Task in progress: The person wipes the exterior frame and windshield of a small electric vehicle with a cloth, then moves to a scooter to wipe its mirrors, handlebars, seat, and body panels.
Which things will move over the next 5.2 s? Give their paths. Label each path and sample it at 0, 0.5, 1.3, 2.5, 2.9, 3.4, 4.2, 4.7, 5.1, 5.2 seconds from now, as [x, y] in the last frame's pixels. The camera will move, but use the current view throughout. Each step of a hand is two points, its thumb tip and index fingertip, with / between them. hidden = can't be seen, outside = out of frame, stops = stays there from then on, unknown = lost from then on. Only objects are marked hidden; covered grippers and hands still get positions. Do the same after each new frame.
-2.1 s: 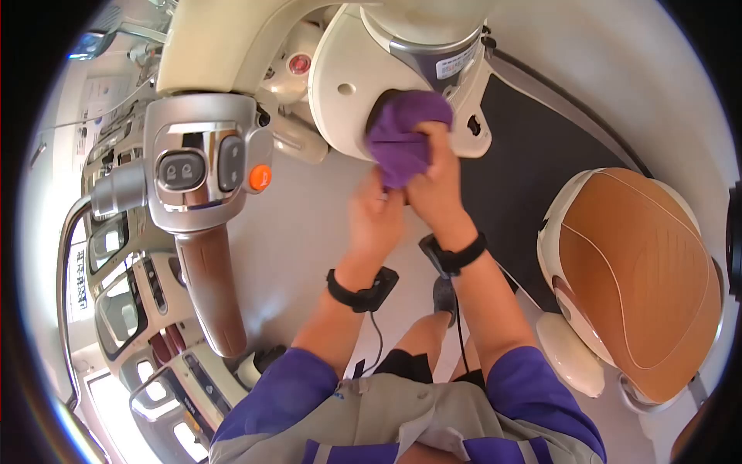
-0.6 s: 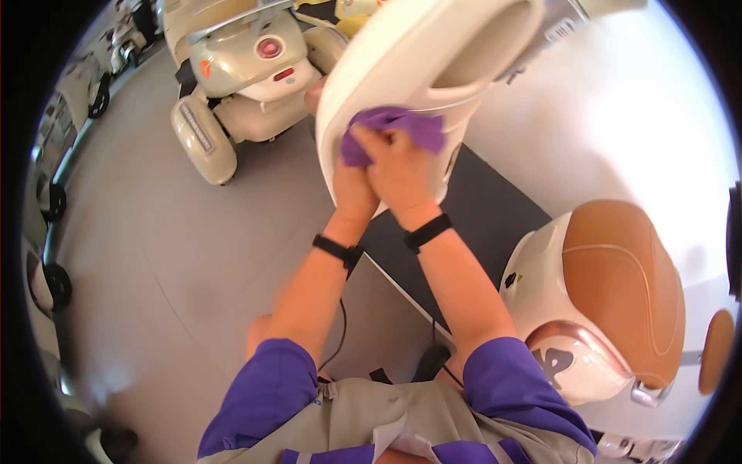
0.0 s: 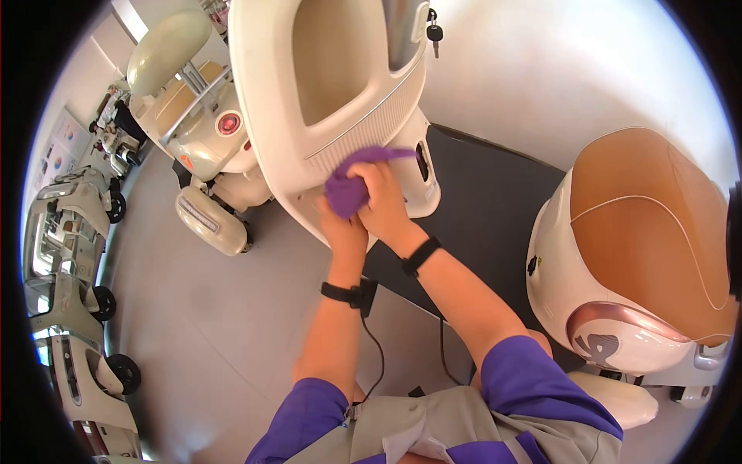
purple cleaning cloth: [355, 182] [385, 138] [423, 145] [426, 171] [389, 197] [342, 224] [392, 199] [406, 188] [361, 246] [345, 250]
left hand: [352, 197]/[337, 189] [381, 165]/[377, 146] [433, 112]/[444, 94] [404, 204]/[412, 194] [377, 216]/[375, 202] [337, 247]/[333, 233] [379, 237]/[380, 222] [387, 212]/[392, 201] [349, 255]/[354, 248] [330, 258]/[333, 250]
right hand: [355, 189]/[354, 171] [381, 148]/[386, 126] [426, 135]/[430, 132] [429, 177]/[428, 162] [395, 204]/[393, 195] [337, 237]/[331, 222] [411, 191]/[414, 177] [429, 180]/[425, 168] [373, 248]/[368, 242] [360, 247]/[355, 238]

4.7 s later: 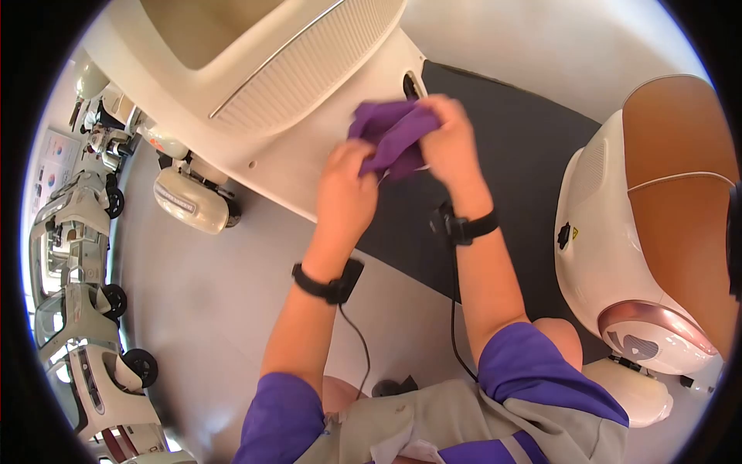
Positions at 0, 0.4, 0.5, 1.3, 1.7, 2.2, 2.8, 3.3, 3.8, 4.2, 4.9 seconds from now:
purple cleaning cloth: [392, 136] [344, 215] [322, 223] [203, 210] [254, 203] [288, 196] [256, 210] [257, 211] [323, 231] [356, 248] [129, 141]
left hand: [365, 171]/[372, 155] [329, 228]/[334, 218] [304, 235]/[307, 224] [227, 225]/[216, 219] [273, 213]/[267, 204] [307, 217]/[298, 212] [278, 210]/[274, 202] [283, 219]/[270, 203] [349, 233]/[351, 224] [376, 249]/[378, 244] [138, 136]/[121, 119]
right hand: [424, 123]/[417, 107] [359, 216]/[354, 208] [341, 216]/[335, 206] [213, 215]/[187, 213] [257, 216]/[243, 217] [288, 228]/[285, 222] [257, 225]/[245, 214] [260, 224]/[249, 216] [325, 247]/[325, 240] [348, 269]/[343, 262] [100, 129]/[76, 135]

